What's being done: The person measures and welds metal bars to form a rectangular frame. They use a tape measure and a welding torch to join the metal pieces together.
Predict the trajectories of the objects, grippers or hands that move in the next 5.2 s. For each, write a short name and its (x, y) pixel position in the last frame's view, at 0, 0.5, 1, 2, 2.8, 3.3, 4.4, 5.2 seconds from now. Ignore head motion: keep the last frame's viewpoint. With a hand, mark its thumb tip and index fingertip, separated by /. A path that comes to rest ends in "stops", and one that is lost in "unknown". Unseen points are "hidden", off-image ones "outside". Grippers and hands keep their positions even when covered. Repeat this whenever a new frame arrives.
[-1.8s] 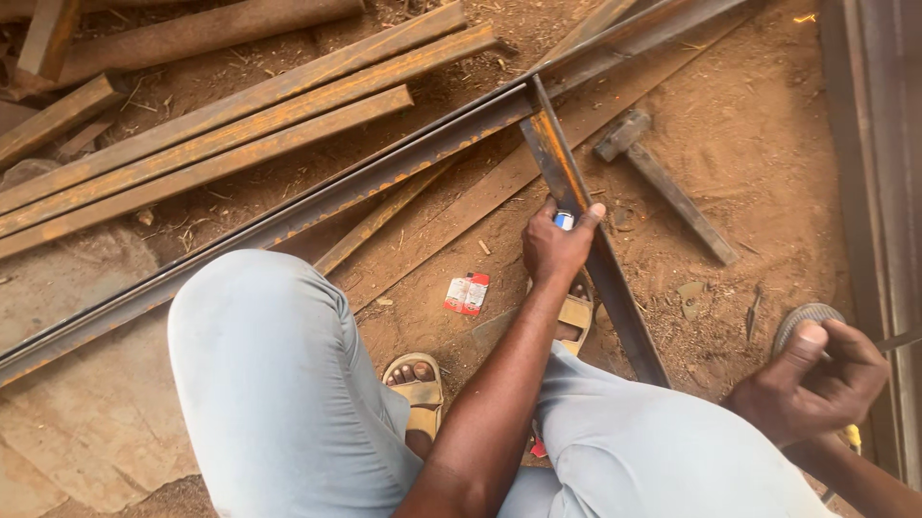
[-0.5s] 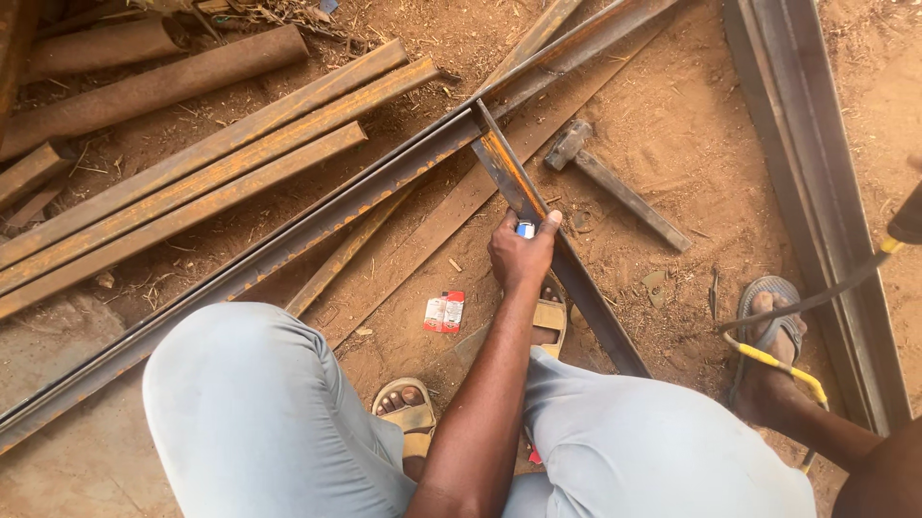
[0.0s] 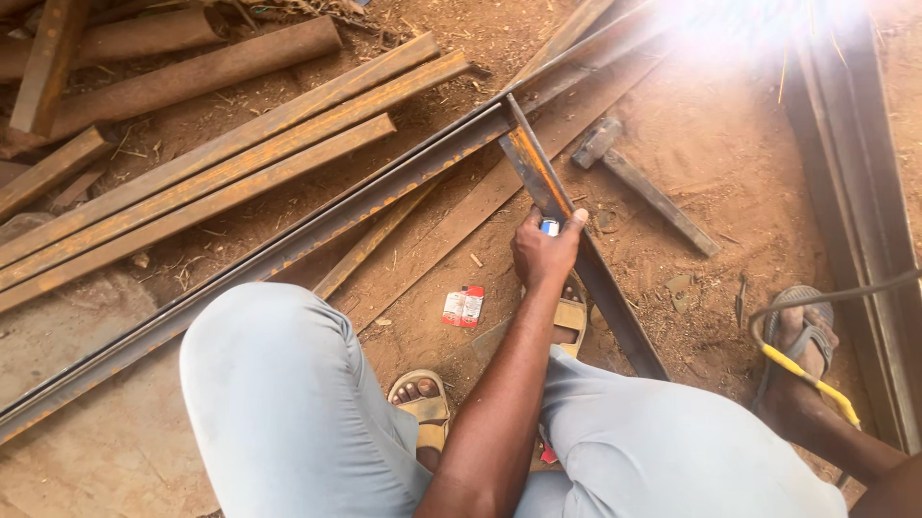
rusty angle iron bar: (588, 259) (590, 260) (593, 260) (593, 251) (584, 226) (577, 215) stops
right hand: (860, 331)/(905, 326) (850, 331)/(893, 318) (835, 334)/(870, 314) (589, 275)/(608, 236) (578, 267)/(592, 252) (578, 266)/(587, 248) (584, 264)/(595, 254) (583, 264)/(594, 255)

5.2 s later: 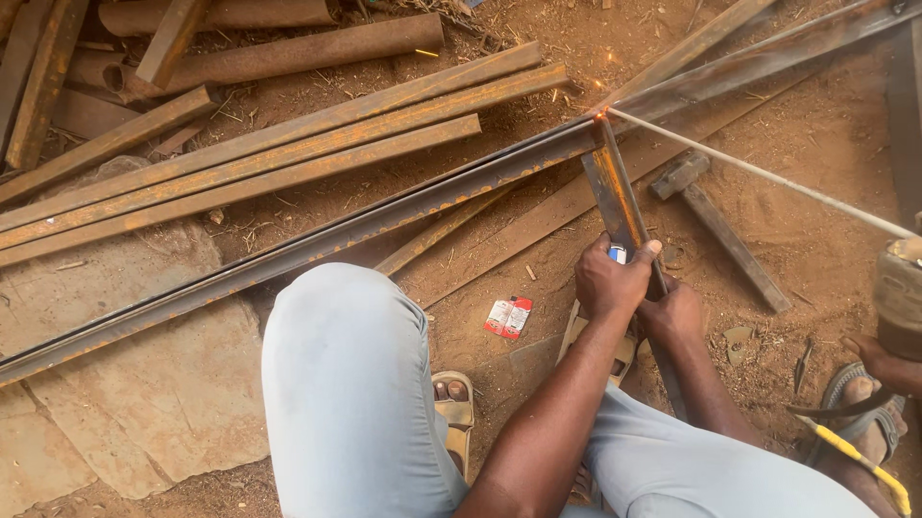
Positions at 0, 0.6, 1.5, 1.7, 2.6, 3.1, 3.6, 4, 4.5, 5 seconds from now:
rusty angle iron bar: (634, 242) (633, 239) (637, 237) (633, 238) (632, 237) (635, 239) (636, 238) (631, 238) (628, 236) (648, 278)
left hand: (659, 245)/(629, 249) (661, 247)/(630, 254) (662, 242)/(630, 247) (658, 244)/(628, 248) (658, 247)/(628, 252) (659, 246)/(629, 251) (657, 239)/(622, 237) (658, 243)/(622, 249) (652, 244)/(610, 252) (648, 251)/(598, 246)

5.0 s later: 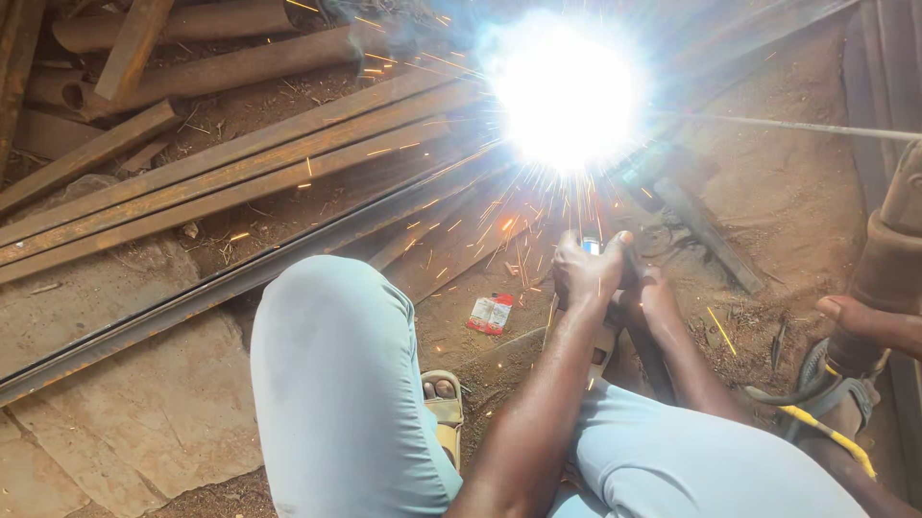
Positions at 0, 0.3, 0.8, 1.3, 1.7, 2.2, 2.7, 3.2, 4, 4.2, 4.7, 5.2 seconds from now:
rusty angle iron bar: (628, 268) (627, 269) (611, 247) (611, 257) (610, 256) (611, 256) (598, 244) (598, 244) (614, 300) (607, 298) (616, 289) (617, 295)
blue tape measure: (591, 246) (590, 249) (582, 266) (557, 267) (565, 258) (575, 260) (571, 264) (472, 241) (455, 182) (456, 187) (471, 187) (474, 189)
left hand: (626, 240)/(578, 239) (630, 235)/(584, 240) (612, 242)/(588, 249) (572, 249)/(565, 251) (584, 244)/(576, 243) (595, 245)/(583, 242) (588, 246)/(574, 216) (488, 240)/(481, 226) (462, 174)/(455, 167) (467, 175)/(460, 166) (479, 178)/(468, 175) (482, 179)/(472, 181)
right hand: (614, 270)/(611, 272) (626, 259)/(609, 273) (602, 295)/(615, 286) (596, 291)/(605, 287) (601, 291)/(612, 277) (599, 294)/(615, 282) (588, 274)/(591, 255) (769, 144)/(765, 148) (614, 283)/(616, 275) (598, 301)/(612, 290) (614, 302)/(628, 298) (620, 309)/(633, 305)

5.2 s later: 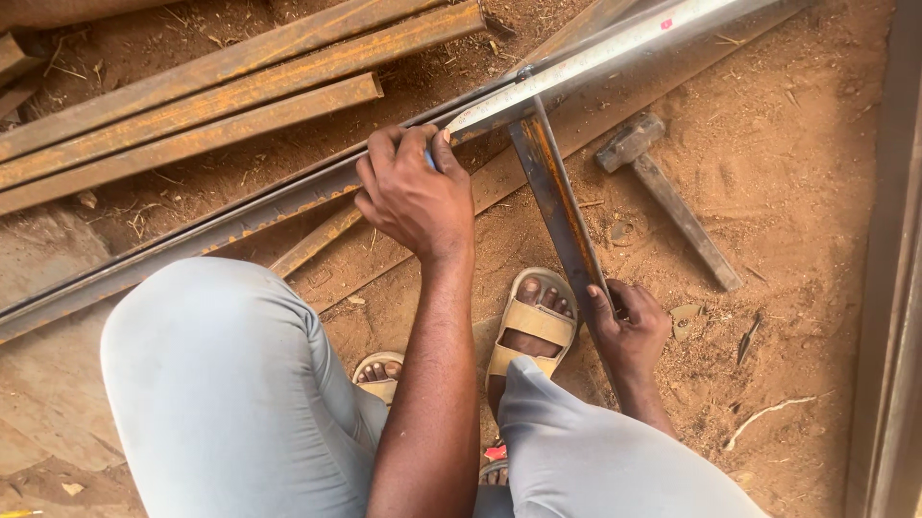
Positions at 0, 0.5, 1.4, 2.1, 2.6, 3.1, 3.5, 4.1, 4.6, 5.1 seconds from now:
rusty angle iron bar: (586, 281) (582, 287) (595, 299) (597, 290) (588, 292) (558, 246) (570, 359) (577, 336) stops
blue tape measure: (431, 154) (416, 174) (407, 171) (408, 164) (403, 163) (416, 160) (314, 388) outside outside outside
left hand: (441, 142)/(429, 144) (434, 149)/(418, 151) (435, 152)/(436, 164) (433, 148)/(436, 155) (433, 142)/(434, 150) (435, 157)/(433, 153) (339, 390)/(322, 314) (165, 503)/(179, 445) outside outside
right hand: (591, 287)/(606, 283) (590, 299)/(603, 296) (599, 303)/(609, 302) (596, 296)/(607, 295) (591, 292)/(605, 291) (565, 262)/(594, 267) (561, 328)/(574, 300) outside outside outside

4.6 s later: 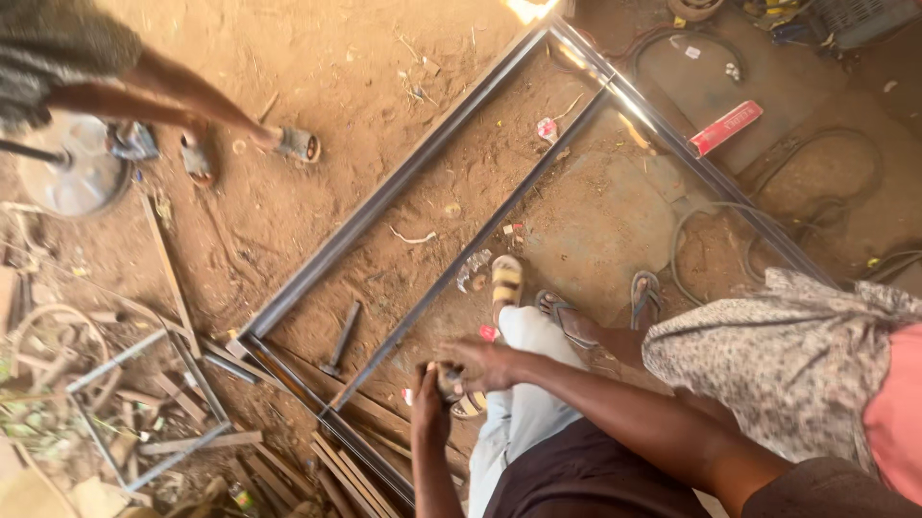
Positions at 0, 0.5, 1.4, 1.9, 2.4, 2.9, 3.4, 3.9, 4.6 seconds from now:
rusty angle iron bar: (473, 245) (473, 245) (473, 245) (473, 245) (473, 245) (473, 245) (502, 232) (518, 225) (520, 227)
blue tape measure: (448, 380) (502, 254) (648, 110) (621, 114) (627, 132) (610, 158) (616, 164) (609, 162) (608, 160)
left hand: (433, 368)/(437, 362) (497, 257)/(481, 261) (495, 13)/(494, 10) unknown
right hand: (458, 388)/(444, 344) (506, 261)/(490, 243) (627, 137)/(629, 138) (613, 108)/(613, 110) (620, 126)/(625, 130) (608, 158)/(620, 161) (614, 163)/(623, 167) (610, 164)/(618, 169) (608, 158)/(618, 168)

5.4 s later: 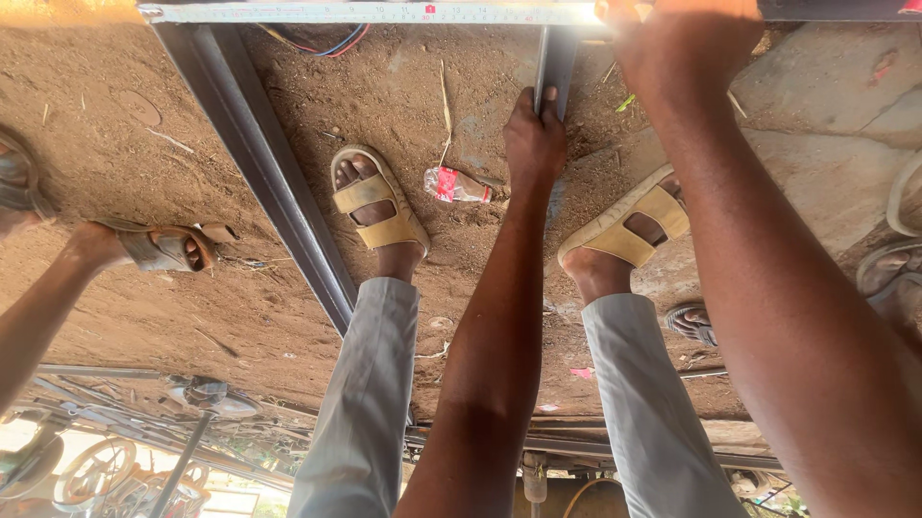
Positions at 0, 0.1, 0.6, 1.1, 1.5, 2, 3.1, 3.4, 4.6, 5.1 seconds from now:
rusty angle iron bar: (550, 98) (551, 97) (554, 97) (556, 98) (556, 97) (558, 93) (553, 45) stops
left hand: (551, 68)/(548, 82) (552, 70)/(548, 82) (556, 68)/(554, 84) (557, 77)/(554, 88) (559, 76)/(556, 90) (564, 70)/(563, 90) (572, 19)/(568, 34) (575, 22)/(572, 38) (572, 30)/(573, 37) (570, 19)/(569, 38)
right hand: outside/(673, 4) outside/(672, 3) outside/(659, 1) (601, 5)/(640, 5) (611, 11)/(636, 10) (610, 8)/(641, 4) (627, 4)/outside (618, 5)/(654, 5) (609, 6)/(638, 11) (613, 8)/(639, 13)

